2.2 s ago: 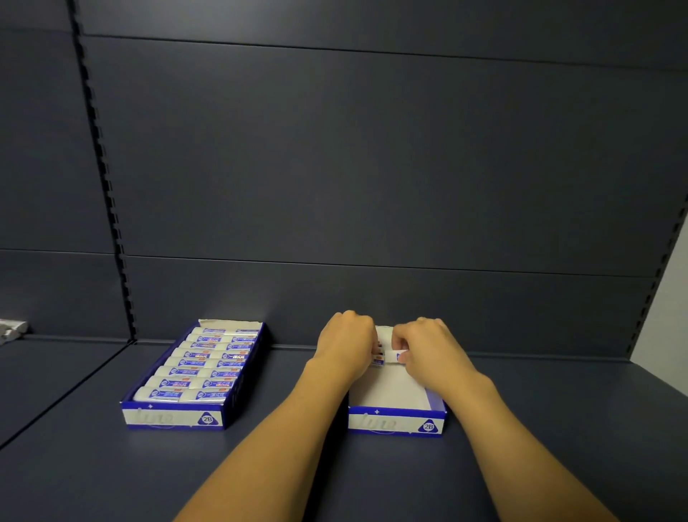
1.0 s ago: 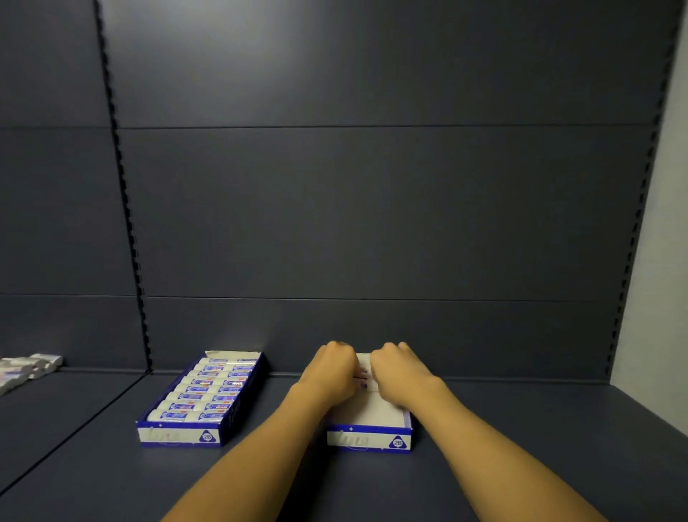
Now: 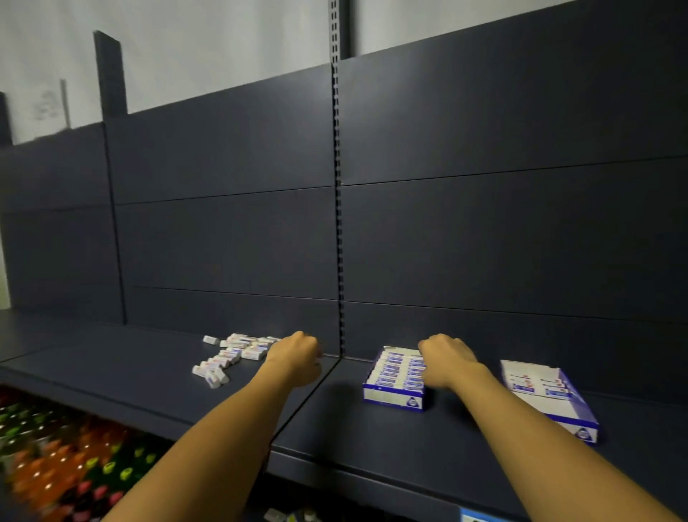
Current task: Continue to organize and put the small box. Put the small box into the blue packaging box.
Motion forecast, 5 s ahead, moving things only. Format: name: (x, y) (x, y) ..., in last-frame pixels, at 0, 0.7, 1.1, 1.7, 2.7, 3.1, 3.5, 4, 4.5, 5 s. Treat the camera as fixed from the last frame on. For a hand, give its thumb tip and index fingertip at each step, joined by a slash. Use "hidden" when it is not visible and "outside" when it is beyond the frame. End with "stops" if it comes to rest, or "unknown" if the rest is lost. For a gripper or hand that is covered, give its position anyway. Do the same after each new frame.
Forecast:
small white and blue box: hidden hidden hidden hidden (249, 339) (245, 341) (235, 324) (227, 329) (248, 324) (280, 340)
small white and blue box: hidden hidden hidden hidden hidden hidden (255, 342) (252, 342) (268, 331) (302, 353)
left hand: (314, 361)/(316, 356) (211, 375)/(220, 365) (196, 357)/(197, 361) (211, 344)/(218, 343) (233, 336)/(244, 337) (237, 339)/(246, 336) (225, 322)/(235, 323) (218, 329)/(226, 327) (240, 325)/(246, 324) (269, 339)/(276, 340)
right hand: (427, 367)/(425, 356) (316, 374)/(316, 370) (293, 353)/(289, 351) (285, 332)/(282, 333) (275, 341)/(271, 342) (263, 342)/(266, 336) (263, 338)/(259, 342) (256, 339)/(258, 337) (272, 330)/(272, 330) (309, 354)/(306, 355)

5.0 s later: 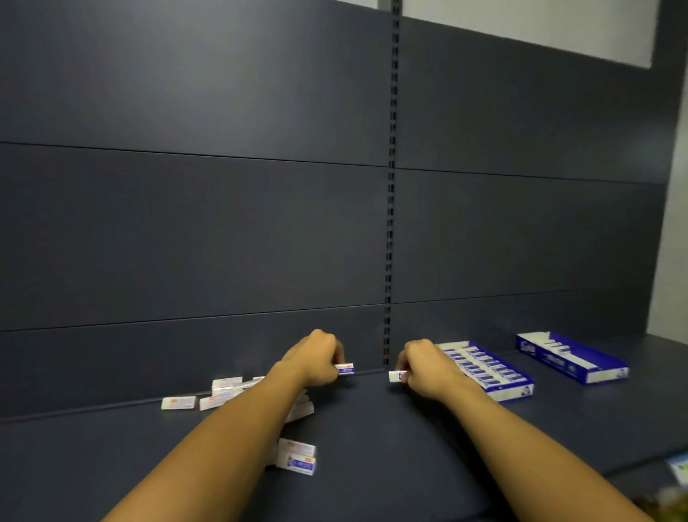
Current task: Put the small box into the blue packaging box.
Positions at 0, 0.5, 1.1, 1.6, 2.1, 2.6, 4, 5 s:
small white and blue box: (344, 368) (443, 378) (582, 409) (611, 397) (585, 345) (569, 333) (552, 351) (553, 357)
small white and blue box: (398, 376) (508, 396) (670, 432) outside (659, 360) (614, 340) (560, 345) (562, 352)
left hand: (331, 370)/(339, 370) (424, 378)/(432, 380) (561, 405)/(564, 404) (598, 393)/(598, 391) (578, 343)/(576, 337) (566, 330)/(561, 328) (544, 348)/(541, 345) (541, 350)/(537, 346)
right hand: (416, 374)/(405, 377) (523, 398)/(515, 395) outside/(679, 433) outside (663, 358)/(659, 355) (628, 338)/(616, 339) (563, 343)/(557, 340) (567, 347)/(558, 345)

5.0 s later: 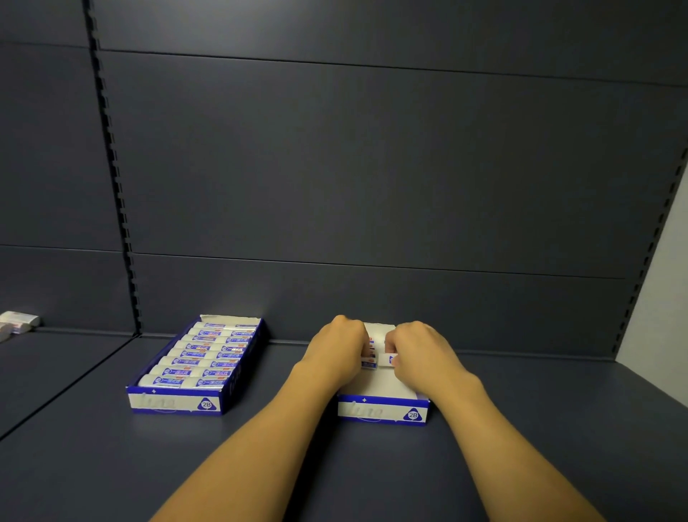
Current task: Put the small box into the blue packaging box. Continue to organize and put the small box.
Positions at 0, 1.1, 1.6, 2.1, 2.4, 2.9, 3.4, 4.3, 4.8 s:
left hand: (356, 349)/(361, 343) (360, 348)/(363, 338) (360, 353)/(364, 342) (293, 330)/(299, 328) (211, 359)/(229, 345) outside outside outside outside
right hand: (395, 354)/(388, 347) (387, 356)/(390, 344) (401, 355)/(393, 350) (402, 343)/(392, 330) (363, 358)/(357, 346) (222, 405)/(218, 387) outside outside outside

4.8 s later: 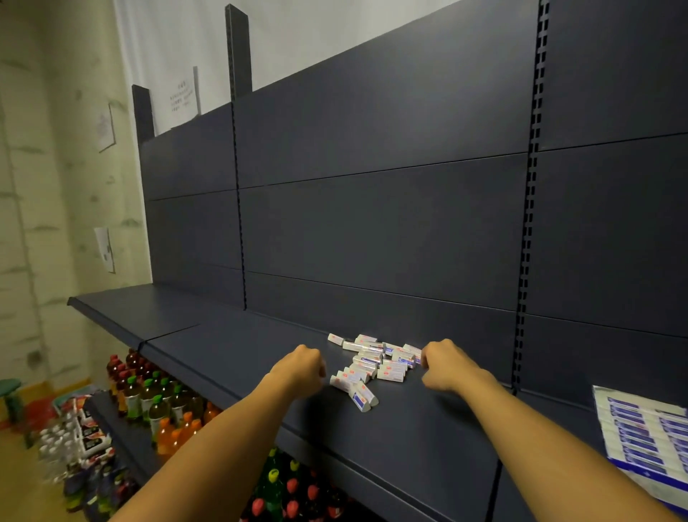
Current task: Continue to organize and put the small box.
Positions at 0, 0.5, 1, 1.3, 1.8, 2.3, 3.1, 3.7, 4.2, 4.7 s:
small white and blue box: (335, 339) (335, 339) (338, 340) (341, 342) (318, 328) (303, 334) (330, 330) (365, 348) (415, 375) (516, 449)
small white and blue box: hidden hidden (369, 343) (368, 341) (348, 338) (340, 345) (356, 331) (393, 359) (473, 418) outside
left hand: (318, 376)/(320, 374) (321, 354)/(326, 359) (322, 335)/(329, 338) (326, 334)/(338, 337) (305, 324)/(310, 325) (293, 329)/(299, 329) (320, 335)/(326, 325) (352, 348)/(354, 344) (400, 377)/(404, 372) (496, 452)/(501, 444)
right hand: (433, 375)/(426, 369) (414, 359)/(412, 354) (394, 352)/(390, 348) (384, 348)/(380, 345) (354, 340)/(352, 338) (355, 342)/(349, 346) (358, 341)/(357, 328) (395, 369)/(396, 358) (478, 431)/(479, 416) outside

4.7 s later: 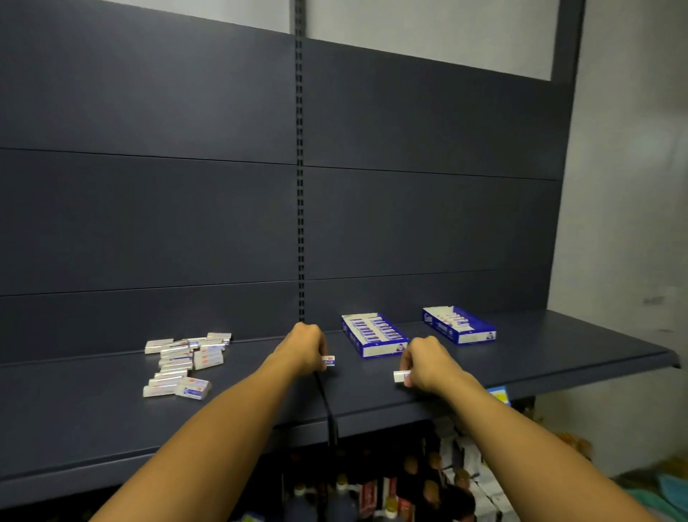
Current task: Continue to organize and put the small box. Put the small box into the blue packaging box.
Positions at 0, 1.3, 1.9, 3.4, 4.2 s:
small white and blue box: (328, 361) (428, 315) (440, 311) (453, 325) (452, 327)
small white and blue box: (402, 377) (476, 327) (472, 313) (462, 323) (463, 322)
left hand: (321, 366)/(322, 360) (420, 316)/(424, 314) (436, 315)/(436, 311) (444, 322)/(447, 318) (443, 323)/(442, 320)
right hand: (406, 383)/(403, 374) (483, 328)/(477, 325) (477, 315)/(469, 311) (466, 321)/(458, 319) (467, 319)/(460, 316)

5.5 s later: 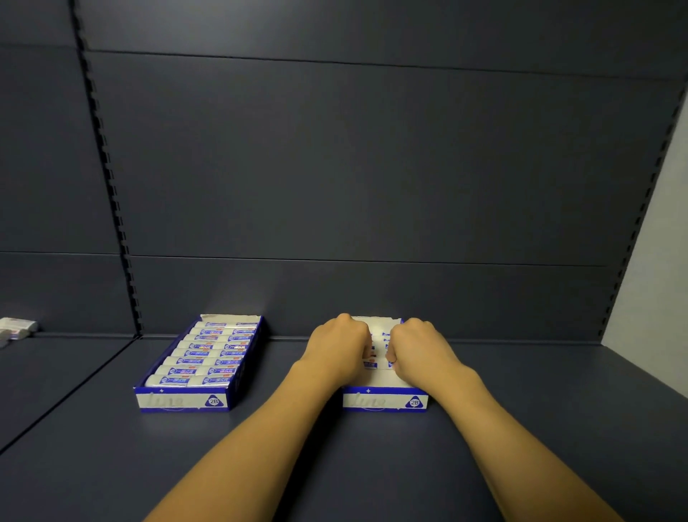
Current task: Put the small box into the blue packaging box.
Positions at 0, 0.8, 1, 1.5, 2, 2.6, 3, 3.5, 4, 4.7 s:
left hand: (361, 353)/(363, 345) (265, 342)/(281, 337) (201, 350)/(227, 342) outside/(4, 402) outside outside outside outside outside outside
right hand: (393, 354)/(392, 346) (405, 340)/(392, 325) (366, 343)/(359, 332) (200, 381)/(200, 372) (11, 428)/(25, 419) outside outside outside outside outside

